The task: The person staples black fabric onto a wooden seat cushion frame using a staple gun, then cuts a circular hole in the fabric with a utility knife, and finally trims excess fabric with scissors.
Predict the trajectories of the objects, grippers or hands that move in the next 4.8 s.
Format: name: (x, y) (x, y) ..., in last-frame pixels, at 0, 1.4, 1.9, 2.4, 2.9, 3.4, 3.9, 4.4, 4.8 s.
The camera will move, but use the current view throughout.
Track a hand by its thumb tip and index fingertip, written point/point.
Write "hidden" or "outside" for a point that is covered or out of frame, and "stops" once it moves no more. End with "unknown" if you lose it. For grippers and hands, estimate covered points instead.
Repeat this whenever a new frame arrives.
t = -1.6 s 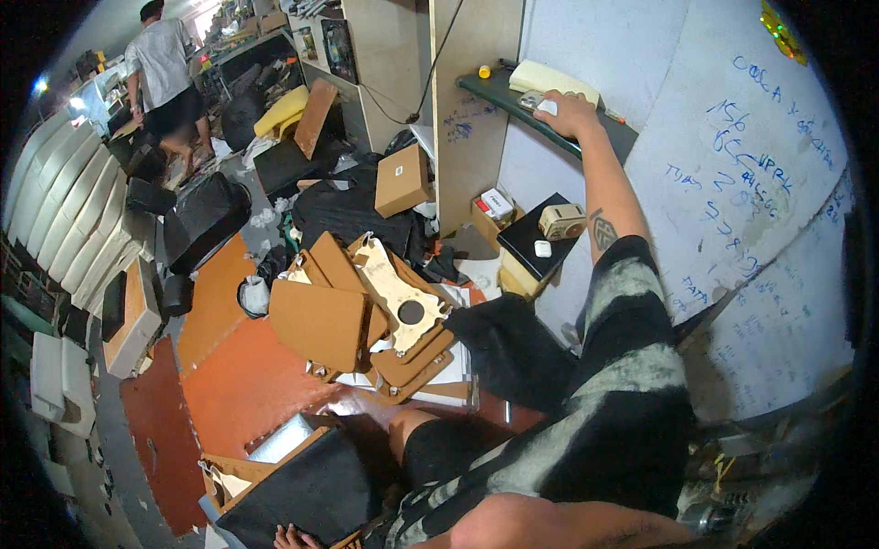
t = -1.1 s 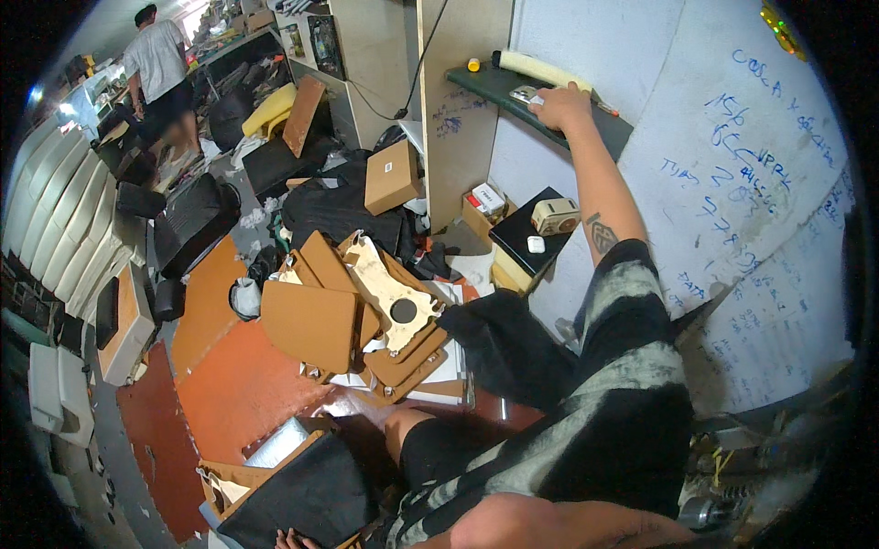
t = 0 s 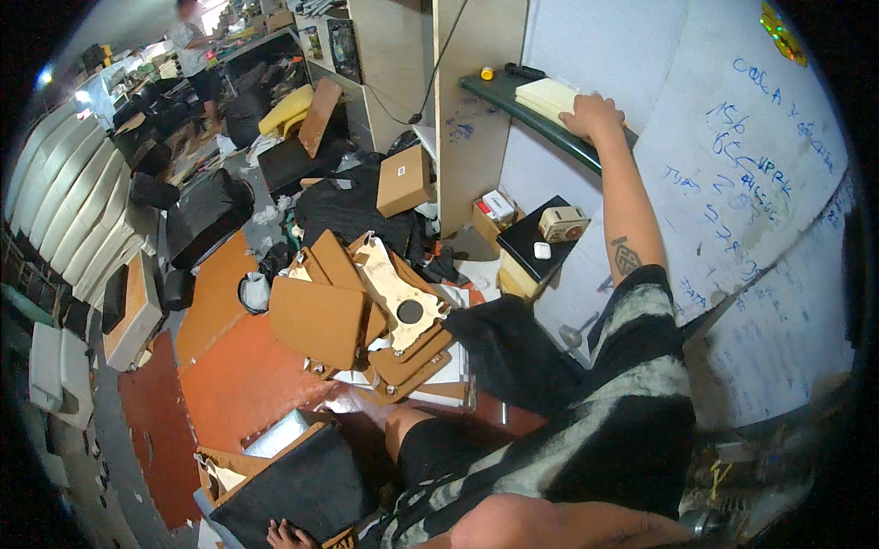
tan seat panel covered with black fabric: (294, 491) (293, 484) (292, 451) (288, 469) (290, 500) (288, 507) (300, 499) (298, 507) (288, 496)
cream foam sheet: (549, 100) hidden hidden hidden (566, 154) stops
left hand: (297, 531)/(285, 521) (296, 510)/(287, 503) unknown
right hand: (569, 116)/(577, 103) (336, 409)/(341, 391) (334, 354)/(335, 325) (317, 403)/(307, 368) (361, 466)/(369, 450) (355, 528)/(356, 510) (340, 472)/(353, 464) (333, 487)/(340, 478) (335, 470)/(342, 453)

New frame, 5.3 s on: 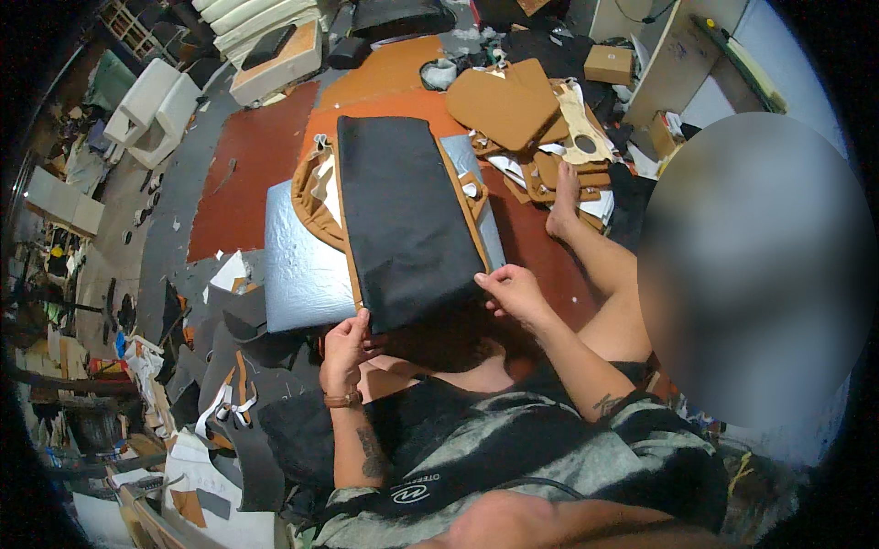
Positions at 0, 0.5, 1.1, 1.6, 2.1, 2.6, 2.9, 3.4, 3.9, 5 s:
tan seat panel covered with black fabric: (407, 217) (405, 221) (403, 220) (404, 218) (411, 219) (432, 201) (403, 217) (385, 213) (377, 184) (393, 205)
yellow pneumatic staple gun: hidden hidden hidden hidden hidden hidden (681, 253) (264, 323) (246, 316) (446, 244)
left hand: (365, 309)/(370, 324) (365, 306)/(367, 326) (365, 307)/(367, 328) (369, 311)/(370, 326) (375, 320)/(373, 335) (397, 301)/(398, 295) (386, 314)/(383, 308) (394, 311)/(393, 304) (404, 314)/(401, 307) (476, 241)/(432, 202)
right hand: (476, 275)/(486, 283) (472, 280)/(479, 294) (477, 283)/(484, 300) (633, 237)/(637, 237) (553, 168)/(553, 161) (581, 173)/(584, 162) (677, 253)/(681, 251) (408, 238)/(422, 249) (376, 268)/(396, 270) (509, 224)/(514, 240)

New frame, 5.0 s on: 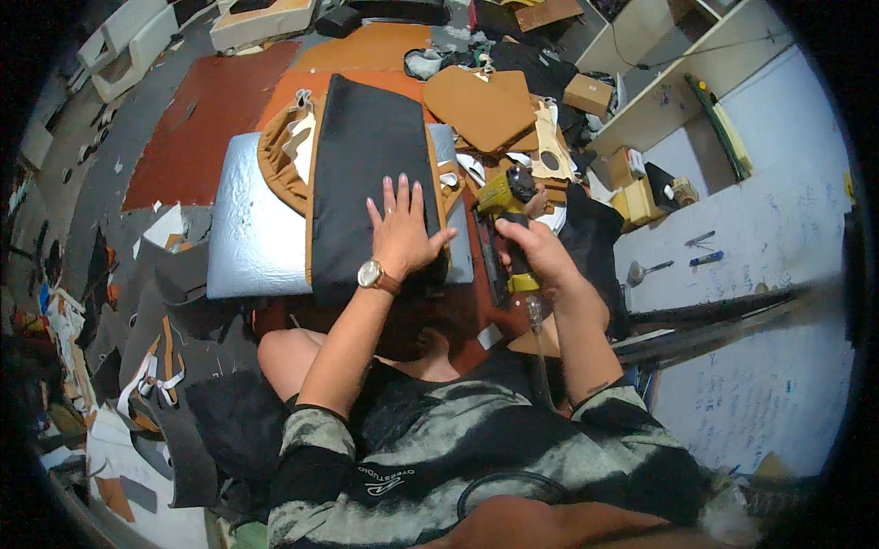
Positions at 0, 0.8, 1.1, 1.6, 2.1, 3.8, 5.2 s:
yellow pneumatic staple gun: (505, 220) (481, 198) (477, 213) (502, 284) (536, 319) (536, 319) (437, 255)
left hand: (451, 230)/(412, 183) (429, 271)/(441, 239) (428, 272)/(442, 242) (451, 260)/(449, 219) (337, 267)/(339, 240) (413, 272)/(398, 221) (404, 277)/(419, 259)
right hand: (499, 219)/(499, 236) (454, 224)/(463, 243) (460, 242)/(469, 259) (492, 283)/(484, 288) (436, 259)/(426, 232) (456, 283)/(435, 264) (463, 267)/(468, 250)

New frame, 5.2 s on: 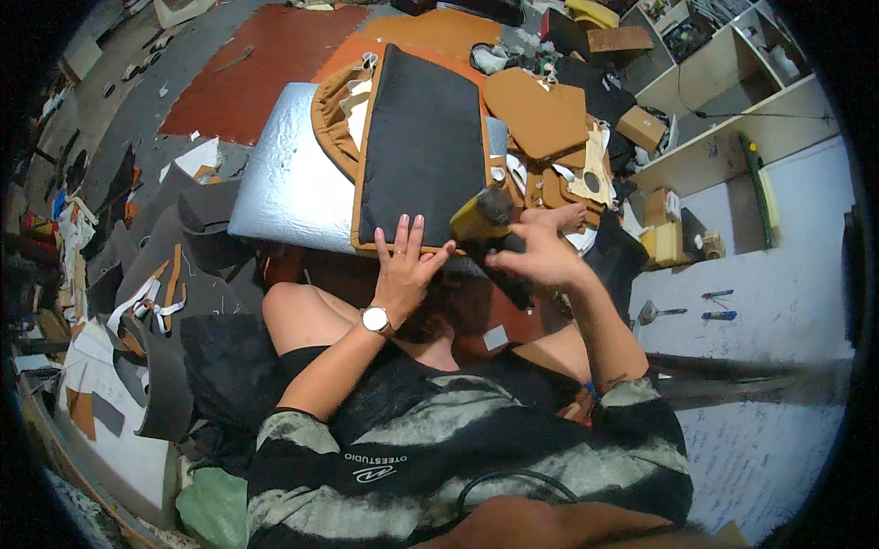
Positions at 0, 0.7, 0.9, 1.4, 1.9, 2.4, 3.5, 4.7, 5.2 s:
tan seat panel covered with black fabric: (422, 154) (422, 148) (416, 147) (418, 156) (422, 151) (418, 143) (422, 147) (428, 154) (398, 144)
yellow pneumatic staple gun: (486, 233) (434, 235) (452, 219) (471, 233) (383, 236) (333, 229) (330, 246) (394, 242) (512, 184)
left hand: (428, 257)/(448, 243) (429, 260)/(432, 255) (420, 269)/(430, 252) (373, 227)/(365, 217) (384, 247)/(377, 224) (391, 253)/(371, 224) (402, 266)/(371, 221) (389, 249)/(384, 222) (354, 184)/(348, 157)
right hand: (493, 259)/(499, 245) (461, 266)/(466, 248) (466, 243)/(476, 241) (469, 246)/(475, 256) (433, 241)/(441, 252) (415, 247)/(424, 246) (404, 277)/(415, 258) (428, 275)/(440, 260) (501, 202)/(502, 216)

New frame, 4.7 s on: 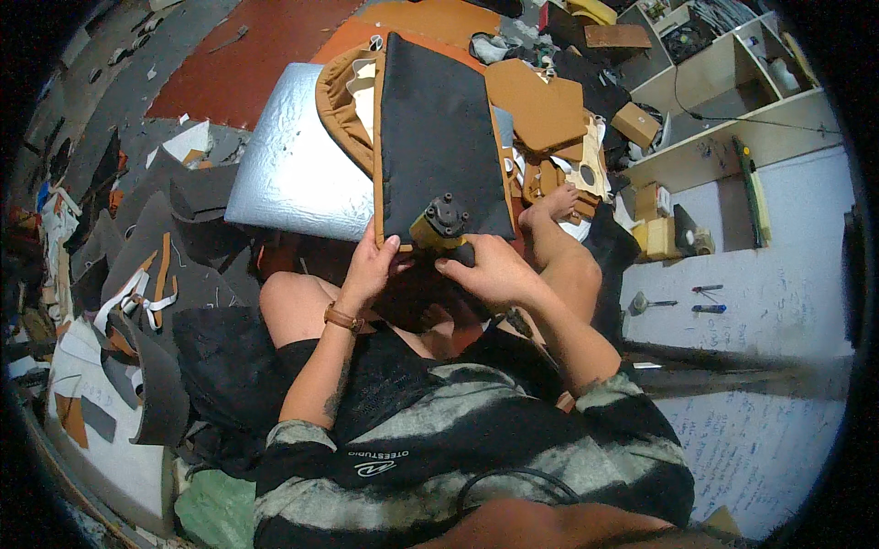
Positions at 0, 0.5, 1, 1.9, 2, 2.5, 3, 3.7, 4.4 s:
tan seat panel covered with black fabric: (439, 144) (408, 132) (410, 134) (407, 135) (402, 134) (401, 139) (396, 143) (401, 138) (410, 134)
yellow pneumatic staple gun: (441, 233) (523, 185) (473, 189) (473, 189) (472, 190) (458, 207) (463, 228) (474, 213) (467, 209)
left hand: (397, 239)/(391, 211) (362, 171)/(356, 143) (398, 238)/(398, 208) (392, 254)/(404, 230) (391, 252)/(406, 231) (404, 251)/(418, 236) (409, 245)/(406, 228) (414, 244)/(412, 225) (403, 236)/(405, 226)
right hand: (442, 267)/(450, 251) (516, 195)/(513, 209) (463, 199)/(460, 204) (462, 202)/(461, 199) (462, 203)/(461, 203) (462, 230)/(466, 222) (463, 250)/(466, 244) (467, 230)/(469, 232) (460, 229)/(463, 237)

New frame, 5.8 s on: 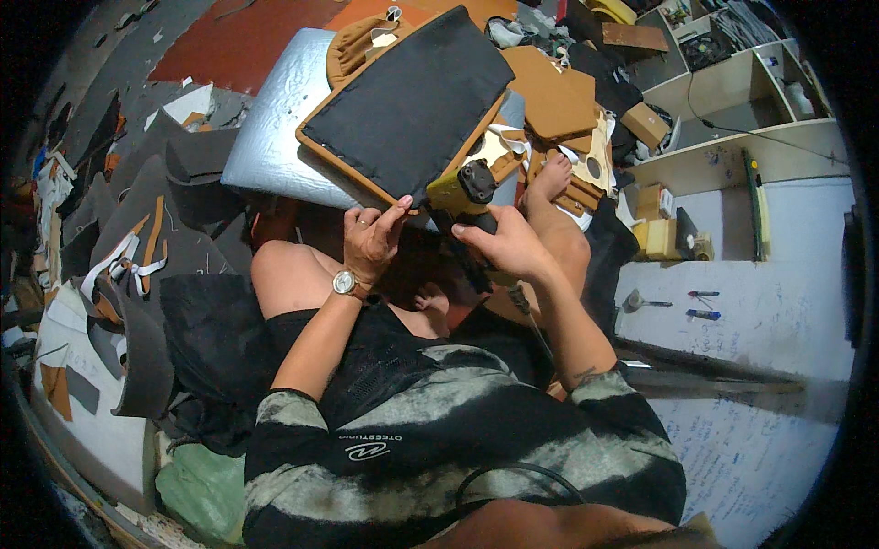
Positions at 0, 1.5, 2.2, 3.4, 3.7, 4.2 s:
tan seat panel covered with black fabric: (408, 110) (407, 104) (416, 103) (399, 160) (442, 177) (452, 183)
yellow pneumatic staple gun: (464, 203) (432, 183) (558, 198) (579, 225) (580, 224) (555, 216)
left hand: (398, 218)/(405, 204) (395, 214)/(339, 172) (380, 188)/(388, 203) (268, 154)/(283, 151) (349, 240)/(365, 253) (372, 204)/(375, 199)
right hand: (457, 233)/(460, 226) (434, 214)/(449, 208) (569, 179)/(558, 190) (600, 209)/(587, 213) (602, 207)/(586, 215) (554, 220)/(547, 209)

